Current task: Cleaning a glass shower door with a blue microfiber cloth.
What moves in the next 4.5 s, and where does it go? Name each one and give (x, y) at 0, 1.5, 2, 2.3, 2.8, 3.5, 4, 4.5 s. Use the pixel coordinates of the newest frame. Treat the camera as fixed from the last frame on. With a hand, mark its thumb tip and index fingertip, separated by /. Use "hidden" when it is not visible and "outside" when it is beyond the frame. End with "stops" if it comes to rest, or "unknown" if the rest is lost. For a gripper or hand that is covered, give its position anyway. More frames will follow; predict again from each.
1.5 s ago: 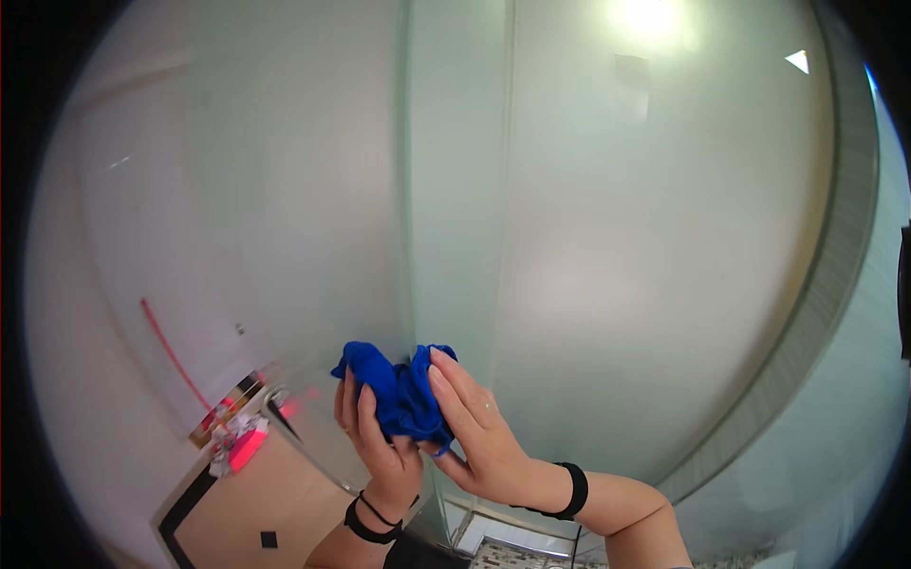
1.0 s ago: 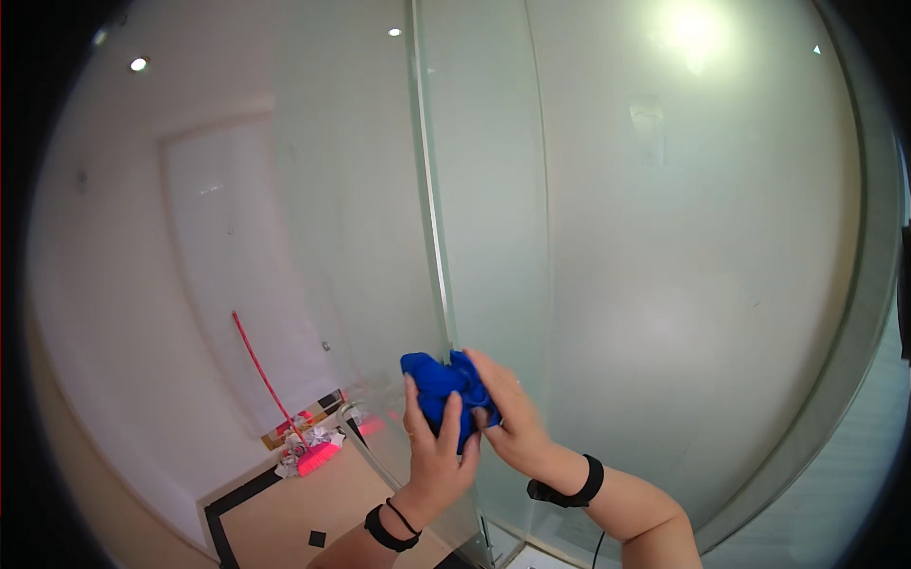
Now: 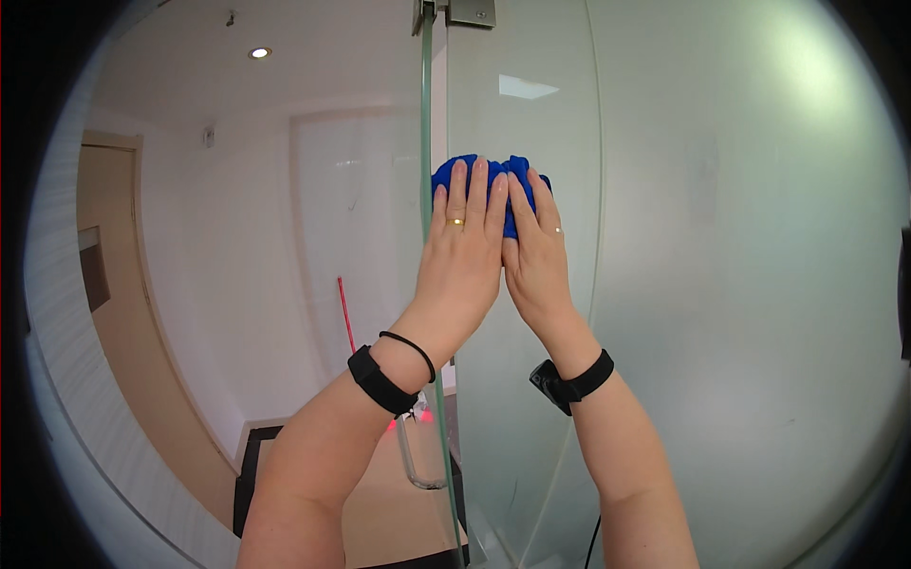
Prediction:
blue microfiber cloth: (490, 193) (502, 274) (499, 283) (495, 253) (486, 197) (526, 234) (538, 173) (539, 269)
left hand: (493, 234)/(500, 177) (509, 322)/(526, 269) (506, 325)/(526, 274) (502, 305)/(515, 244) (497, 244)/(504, 185) (540, 276)/(551, 223) unknown
right hand: (515, 234)/(517, 178) (531, 318)/(535, 262) (533, 326)/(535, 273) (537, 278)/(525, 232) (525, 227)/(518, 181) (565, 262)/(571, 217) (577, 199)/(578, 159) (570, 289)/(574, 253)

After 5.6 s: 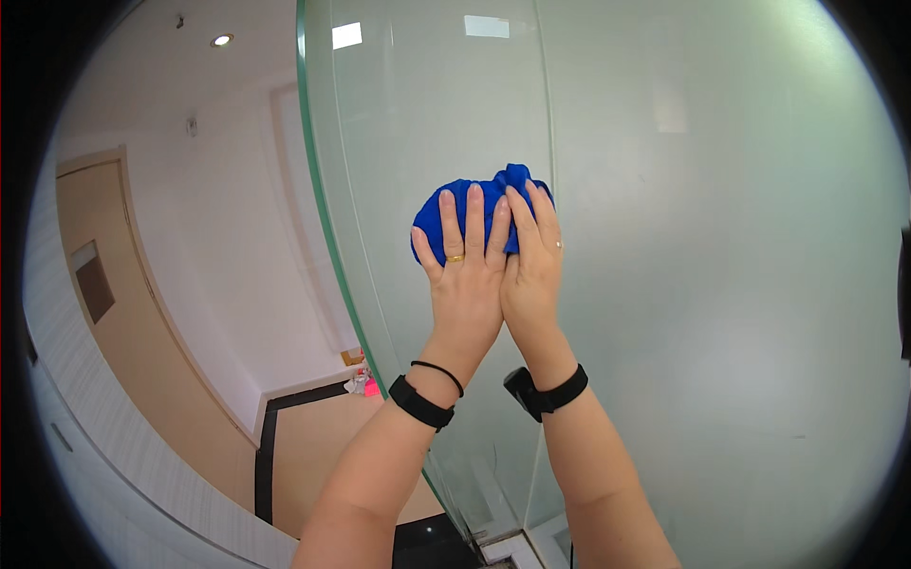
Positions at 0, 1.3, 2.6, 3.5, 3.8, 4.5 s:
blue microfiber cloth: (481, 216) (436, 263) (457, 350) (485, 315) (480, 357) (504, 409)
left hand: (507, 255)/(505, 202) (456, 294)/(448, 246) (469, 372)/(472, 338) (508, 347)/(510, 306) (499, 386)/(501, 351) (510, 431)/(524, 404)
right hand: (522, 234)/(517, 195) (475, 283)/(459, 247) (499, 372)/(482, 334) (523, 338)/(520, 295) (509, 375)/(510, 339) (527, 434)/(532, 397)

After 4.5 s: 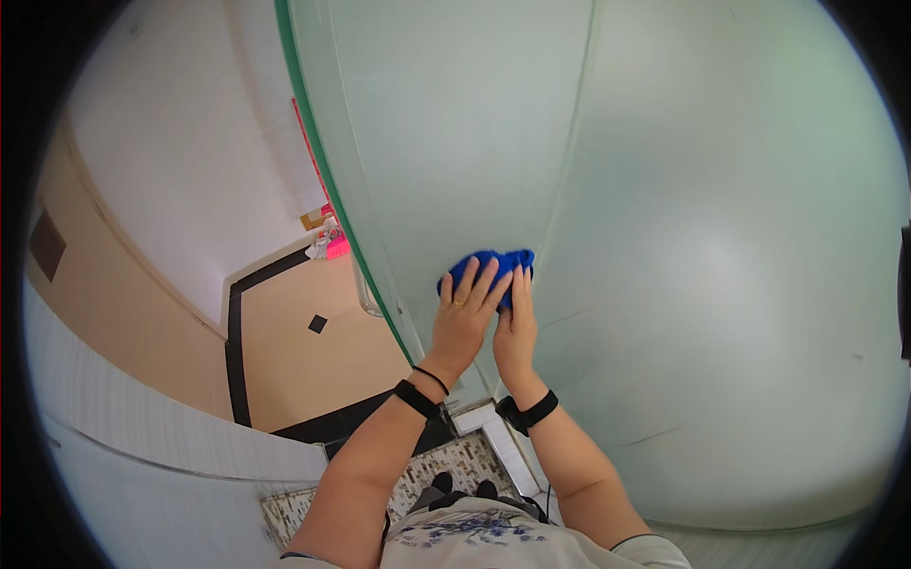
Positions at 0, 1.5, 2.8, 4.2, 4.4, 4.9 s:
blue microfiber cloth: (487, 279) (441, 329) (476, 344) (495, 334) (487, 335) (487, 289)
left hand: (493, 306)/(512, 274) (444, 363)/(455, 338) (463, 372)/(477, 354) (480, 361)/(494, 343) (477, 361)/(489, 343) (480, 337)/(498, 304)
right hand: (512, 310)/(522, 266) (444, 351)/(465, 325) (478, 352)/(491, 341) (493, 342)/(510, 331) (483, 343)/(497, 333) (497, 303)/(521, 279)

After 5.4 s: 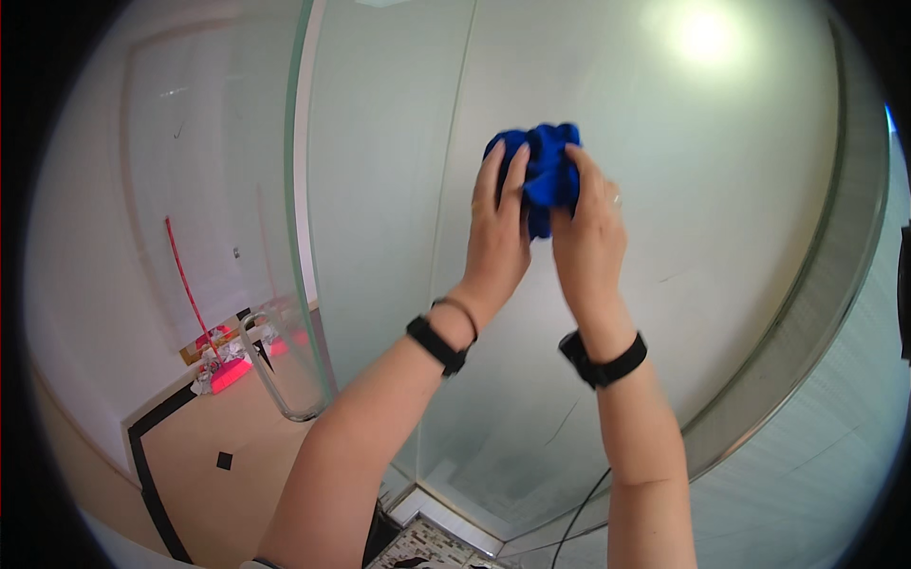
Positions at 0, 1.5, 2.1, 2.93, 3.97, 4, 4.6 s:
blue microfiber cloth: (535, 174) (517, 86) (488, 189) (517, 130) (596, 117) (598, 123) (606, 214)
left hand: (525, 207)/(530, 151) (564, 99)/(546, 61) (532, 210)/(512, 171) (565, 154)/(550, 109) (641, 157)/(648, 115) (640, 160)/(648, 117) (634, 258)/(658, 230)
right hand: (570, 200)/(578, 148) (571, 235)/(596, 194) unknown

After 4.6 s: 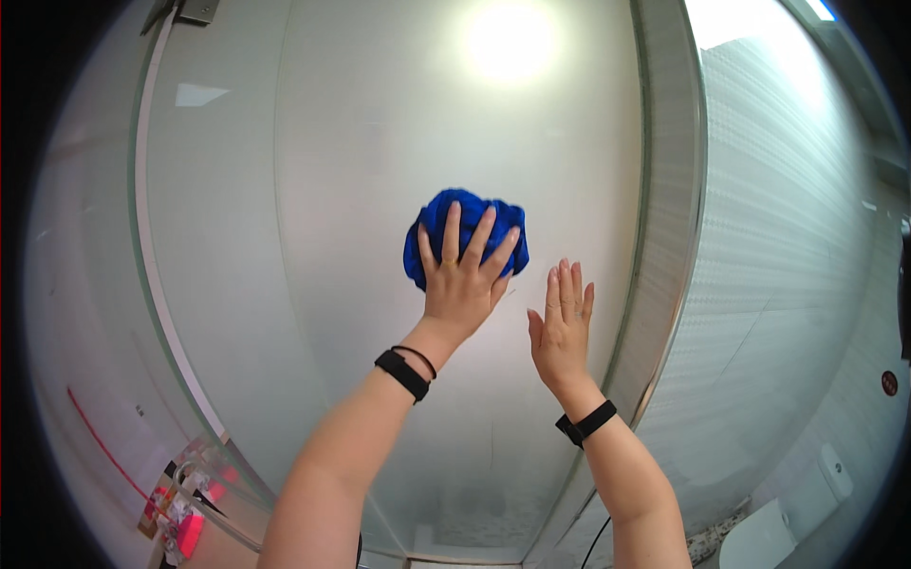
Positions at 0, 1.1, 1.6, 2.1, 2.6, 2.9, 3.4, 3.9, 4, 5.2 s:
blue microfiber cloth: (465, 239) (535, 183) (588, 165) (595, 216) (670, 149) (659, 235) (625, 346) (628, 311) (613, 351) (583, 407)
left hand: (508, 269)/(523, 233) (576, 223)/(595, 190) (626, 200)/(641, 169) (623, 235)/(639, 204) (697, 162)/(668, 124) (677, 260)/(665, 217) (636, 369)/(631, 329) (642, 333)/(630, 296) (629, 377)/(620, 339) (595, 423)/(596, 389)
right hand: (539, 312)/(559, 269) (560, 325)/(563, 289) (640, 308)/(635, 278) (660, 317)/(653, 285) (673, 311)/(679, 276) (670, 304)/(682, 270) (670, 301)/(668, 268) (658, 304)/(653, 265) (652, 300)/(648, 261) (619, 319)/(610, 289)

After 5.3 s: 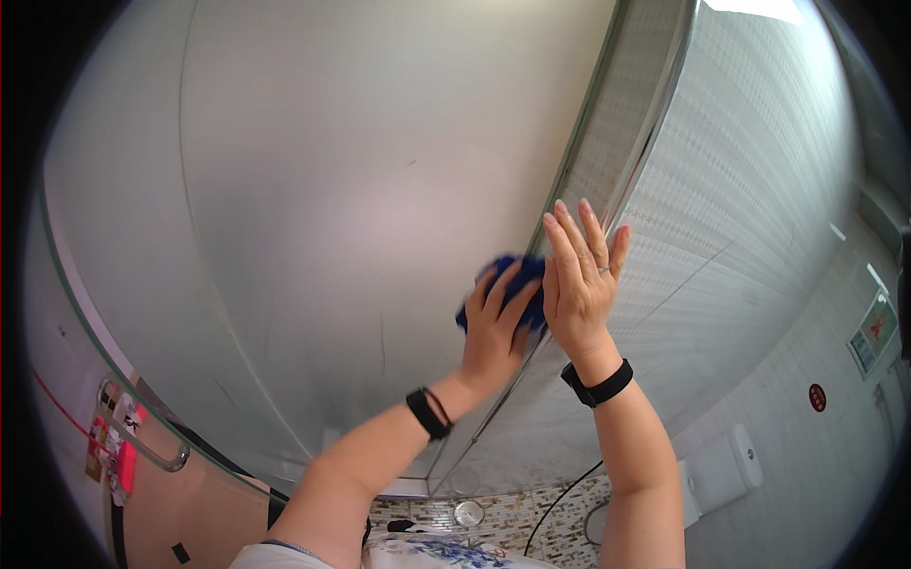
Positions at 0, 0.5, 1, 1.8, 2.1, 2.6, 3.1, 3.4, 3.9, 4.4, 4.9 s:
blue microfiber cloth: (503, 296) (507, 169) (460, 276) (447, 174) (413, 259) (389, 136) (359, 248) (353, 241) (326, 175) (293, 262) (259, 175)
left hand: (525, 320)/(539, 284) (550, 206)/(571, 173) (487, 307)/(510, 288) (487, 211)/(514, 182) (446, 287)/(467, 266) (432, 170)/(457, 132) (398, 273)/(412, 248) (393, 270)/(409, 240) (370, 199)/(381, 161) (335, 278)/(333, 249) (302, 189)/(297, 147)
right hand: (559, 253)/(554, 217) (554, 266)/(546, 245) (490, 315)/(502, 318) (487, 310)/(503, 315) (487, 307)/(502, 315) (491, 308)/(503, 315) (497, 304)/(508, 310) (475, 311)/(478, 304) (371, 285)/(368, 283) (380, 282)/(374, 283) (327, 285)/(322, 287)

